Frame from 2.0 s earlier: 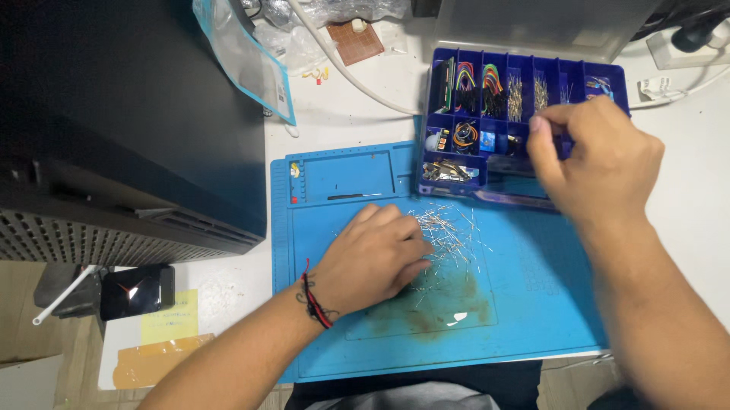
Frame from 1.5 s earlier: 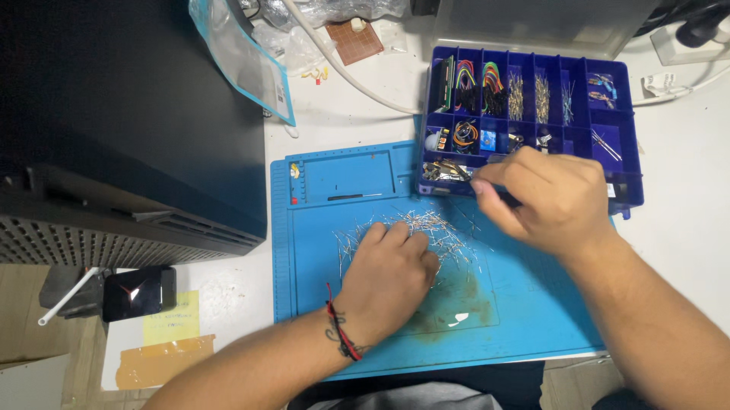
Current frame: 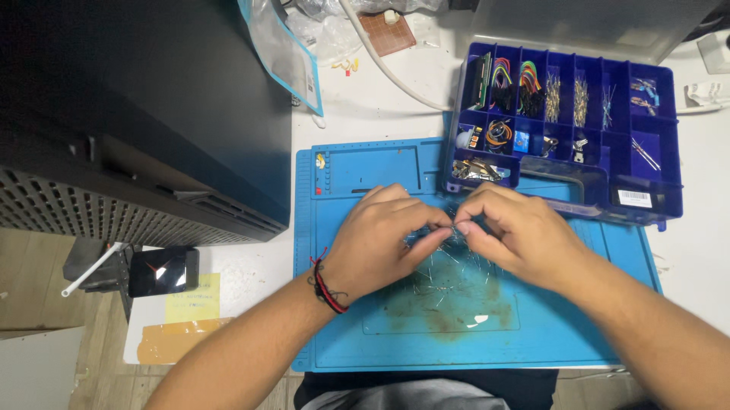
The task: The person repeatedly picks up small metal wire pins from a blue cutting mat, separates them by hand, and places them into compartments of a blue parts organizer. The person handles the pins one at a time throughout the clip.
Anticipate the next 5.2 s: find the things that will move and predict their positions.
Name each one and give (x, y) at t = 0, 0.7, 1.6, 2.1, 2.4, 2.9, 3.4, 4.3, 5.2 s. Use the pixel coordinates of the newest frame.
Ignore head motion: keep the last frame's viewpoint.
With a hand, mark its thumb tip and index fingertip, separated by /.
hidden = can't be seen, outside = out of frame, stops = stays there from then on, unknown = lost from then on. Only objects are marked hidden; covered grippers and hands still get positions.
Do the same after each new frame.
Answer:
left hand: (442, 233)/(444, 227) (443, 232)/(446, 223) (468, 255)/(459, 213) (455, 237)/(459, 233) (460, 240)/(456, 232) (453, 240)/(457, 235) (455, 238)/(459, 233) (455, 243)/(455, 230) (450, 237)/(461, 231)
right hand: (462, 229)/(464, 225) (457, 223)/(457, 219) (473, 222)/(482, 226) (460, 236)/(466, 236) stops

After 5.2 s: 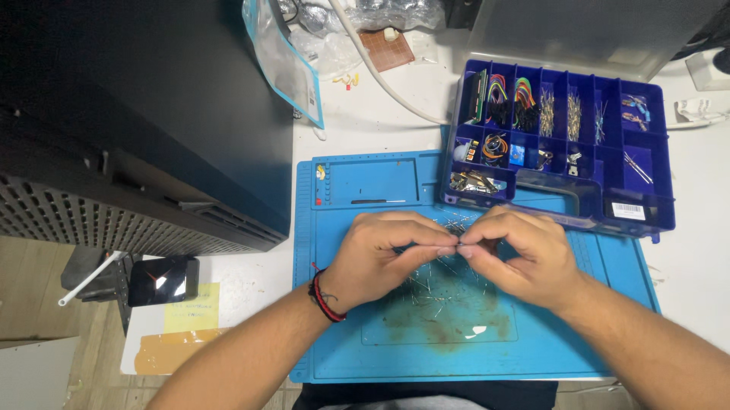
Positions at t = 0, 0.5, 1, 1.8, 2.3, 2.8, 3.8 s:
thin metal wire pin: (459, 244) (452, 239) (454, 236) (454, 234) (450, 231) (451, 235) (455, 238)
left hand: (449, 249)/(458, 243) (447, 242)/(458, 231) (446, 238)/(450, 233) (450, 245)/(457, 234) (445, 234)/(452, 228) (439, 234)/(447, 231) (448, 241)/(454, 234)
right hand: (460, 242)/(466, 243) (464, 237)/(468, 238) (461, 232)/(463, 232) stops

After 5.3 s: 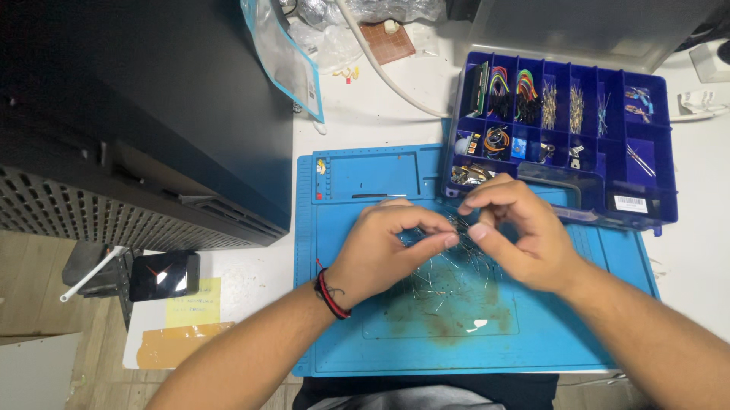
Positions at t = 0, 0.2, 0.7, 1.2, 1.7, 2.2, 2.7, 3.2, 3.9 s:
thin metal wire pin: (459, 230) (451, 230) (461, 221) (617, 100) hidden hidden hidden hidden hidden
left hand: (452, 238)/(454, 231) (449, 235)/(447, 228) (449, 232)/(452, 220) (440, 219)/(447, 218) (444, 224)/(449, 215) (436, 245)/(431, 242) (431, 244)/(422, 243) (415, 227)/(413, 226) (426, 227)/(429, 211)
right hand: (472, 227)/(470, 206) (451, 254)/(453, 197) (456, 249)/(464, 191) (605, 129)/(639, 66) (624, 119)/(674, 112) (471, 244)/(473, 239) (455, 232)/(467, 239) (453, 234)/(463, 242) (453, 232)/(464, 227)

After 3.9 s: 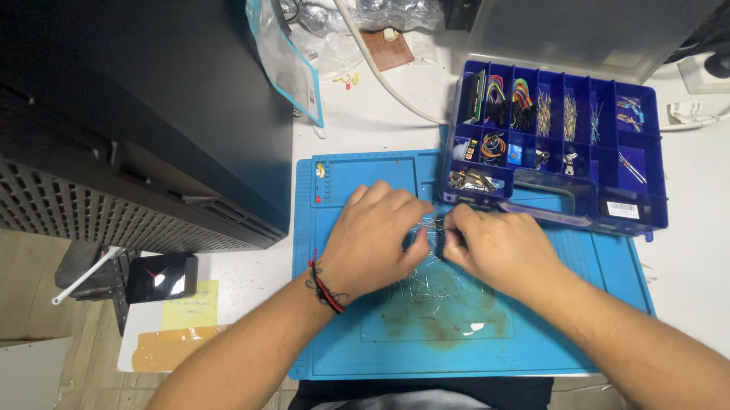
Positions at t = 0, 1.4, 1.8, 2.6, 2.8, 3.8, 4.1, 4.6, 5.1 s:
left hand: (424, 229)/(428, 213) (426, 237)/(422, 232) (433, 238)/(430, 225) (419, 245)/(423, 239) (416, 234)/(413, 235) (437, 222)/(443, 212) (440, 223)/(446, 217) (439, 226)/(447, 220) (440, 230)/(448, 225)
right hand: (451, 234)/(462, 230) (451, 245)/(461, 231) (447, 235)/(457, 230) (457, 239)/(464, 241) (461, 241)/(464, 247) (459, 219)/(457, 221) (456, 220)/(452, 222) (457, 221)/(456, 224) (457, 224)/(453, 229)

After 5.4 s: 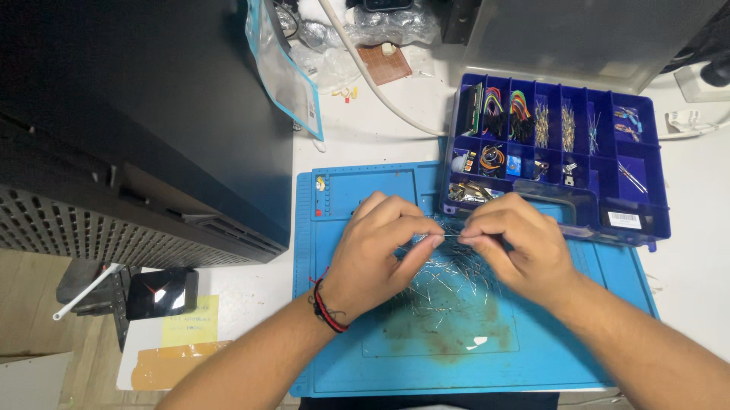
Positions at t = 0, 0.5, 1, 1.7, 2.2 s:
thin metal wire pin: (452, 235) (449, 240) (452, 239) (443, 238) (606, 124)
left hand: (436, 237)/(441, 234) (441, 247)/(445, 241) (439, 248)/(443, 246) (443, 246)/(445, 236) (423, 219)/(434, 224)
right hand: (465, 233)/(463, 236) (462, 237)/(455, 239) (470, 233)/(464, 238) (442, 262)/(446, 210) (591, 150)/(628, 92)

